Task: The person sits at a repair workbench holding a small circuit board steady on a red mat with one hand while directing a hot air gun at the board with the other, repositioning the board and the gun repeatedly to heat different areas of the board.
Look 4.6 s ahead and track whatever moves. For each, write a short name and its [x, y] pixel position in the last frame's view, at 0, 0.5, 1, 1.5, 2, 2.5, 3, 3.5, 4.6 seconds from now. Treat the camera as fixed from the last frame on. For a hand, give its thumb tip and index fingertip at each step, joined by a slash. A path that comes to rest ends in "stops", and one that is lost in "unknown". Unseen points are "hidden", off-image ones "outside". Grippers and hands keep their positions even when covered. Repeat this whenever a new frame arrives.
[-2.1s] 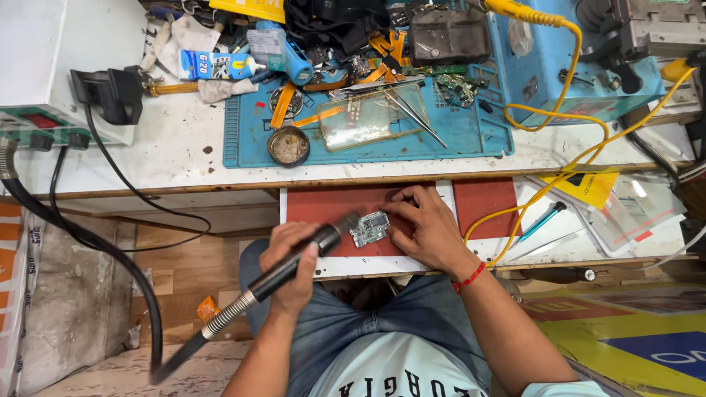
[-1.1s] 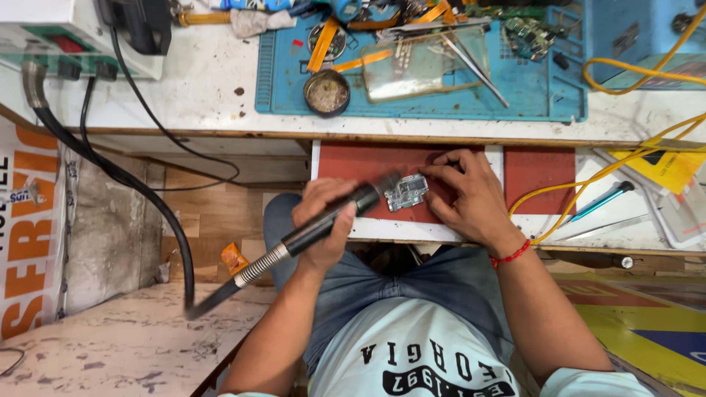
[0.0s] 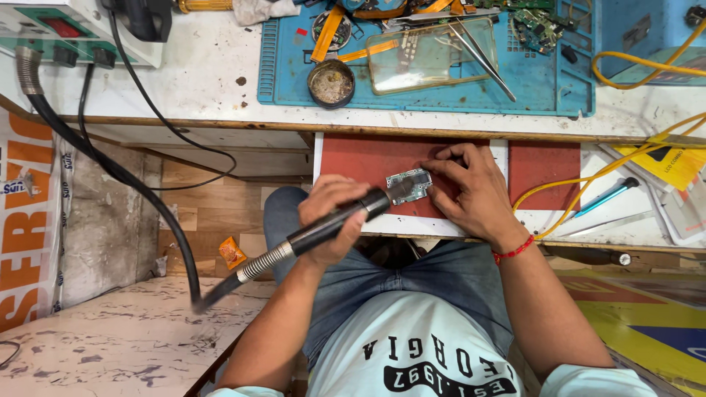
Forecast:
black hot air gun: [334, 225] [332, 236] [331, 234] [333, 237] [323, 238] [320, 237] [326, 233] [331, 230] [330, 239]
left hand: [364, 217]/[362, 191] [362, 228]/[363, 206] [362, 227]/[359, 205] [363, 226]/[362, 205] [351, 223]/[352, 204] [347, 218]/[348, 202] [355, 217]/[354, 197] [362, 219]/[360, 197] [360, 225]/[358, 206]

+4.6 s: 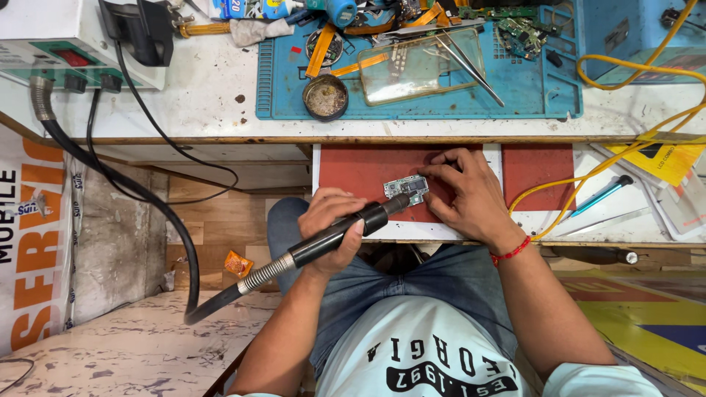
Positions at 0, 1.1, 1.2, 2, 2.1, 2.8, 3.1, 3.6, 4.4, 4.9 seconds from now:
black hot air gun: [334, 238] [328, 233] [327, 236] [338, 237] [332, 226] [338, 221] [339, 210] [333, 218] [340, 228] [338, 231]
small circuit board: [406, 191] [407, 192] [407, 192] [407, 190] [408, 193] [413, 187] [422, 191] stops
left hand: [363, 223]/[360, 205] [354, 219]/[353, 201] [353, 220]/[352, 202] [365, 220]/[361, 202] [361, 210]/[353, 190] [365, 209]/[364, 193] [362, 194]/[361, 178] [359, 198]/[358, 181] [368, 215]/[368, 197] [366, 217]/[368, 200]
right hand: [429, 196]/[423, 170] [428, 197]/[423, 170] [429, 196]/[422, 170] [429, 196]/[423, 170] [430, 197]/[423, 170] [428, 203]/[422, 169] [441, 204]/[435, 168] [453, 192]/[446, 166] [452, 189]/[445, 168] [447, 193]/[442, 170]

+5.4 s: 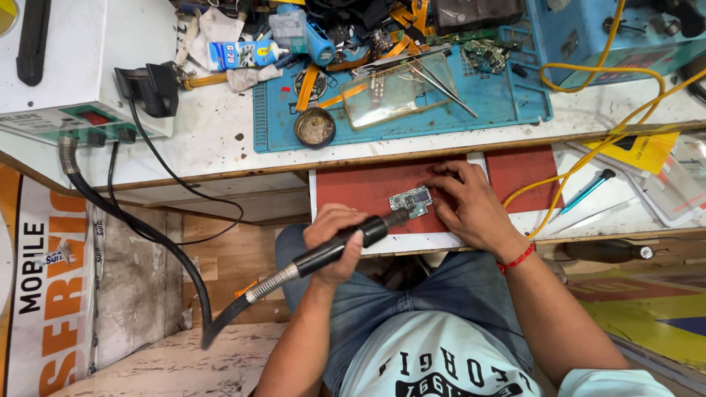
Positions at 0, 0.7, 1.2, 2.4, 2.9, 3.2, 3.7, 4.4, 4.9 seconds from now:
black hot air gun: [336, 249] [333, 238] [331, 236] [345, 240] [346, 243] [341, 230] [345, 231] [346, 241] [340, 238]
left hand: [363, 233]/[362, 217] [356, 220]/[352, 205] [355, 218]/[351, 201] [374, 225]/[368, 205] [371, 227]/[367, 209] [366, 215]/[359, 197] [371, 218]/[362, 198] [373, 230]/[368, 210] [363, 220]/[359, 205]
right hand: [436, 204]/[427, 182] [422, 216]/[427, 182] [431, 205]/[424, 176] stops

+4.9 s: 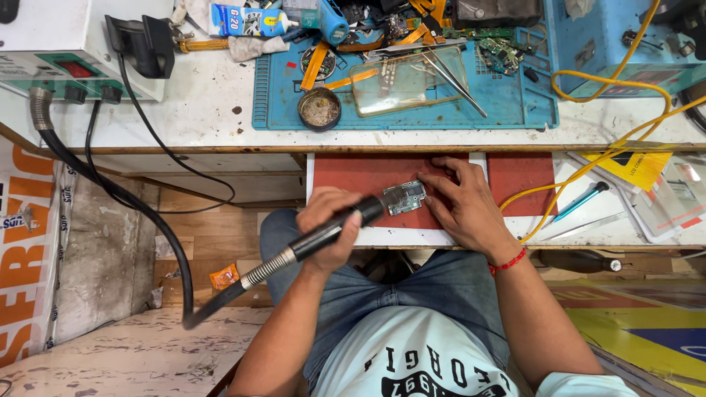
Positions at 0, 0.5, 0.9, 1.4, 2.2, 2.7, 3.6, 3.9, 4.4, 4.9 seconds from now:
right hand: [429, 201]/[420, 173] [427, 201]/[420, 175] [428, 202]/[421, 176] [427, 201]/[420, 174] [427, 202]/[421, 175] [427, 201]/[420, 176] [426, 203]/[419, 174] [426, 202]/[418, 173] [415, 213]/[415, 177] [415, 212]/[418, 176]

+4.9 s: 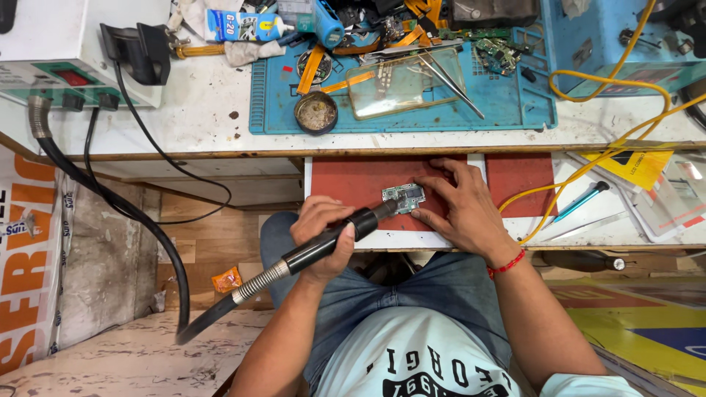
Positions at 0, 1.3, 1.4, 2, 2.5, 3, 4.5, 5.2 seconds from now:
right hand: [415, 213]/[417, 177] [415, 213]/[417, 177] [416, 214]/[418, 177] [424, 207]/[422, 175] stops

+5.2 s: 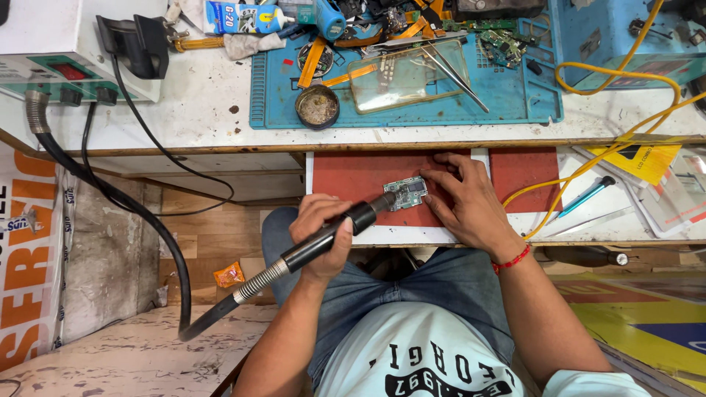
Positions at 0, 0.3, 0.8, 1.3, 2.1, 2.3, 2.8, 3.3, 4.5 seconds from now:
black hot air gun: [325, 239] [334, 243] [326, 238] [322, 236] [339, 219] [329, 220] [339, 223] [340, 226] [343, 231]
left hand: [351, 221]/[348, 206] [363, 230]/[358, 211] [350, 219]/[345, 204] [346, 217]/[340, 202] [368, 215]/[363, 193] [359, 211]/[357, 193] [372, 217]/[367, 194] [371, 222]/[369, 198] [374, 227]/[367, 202]

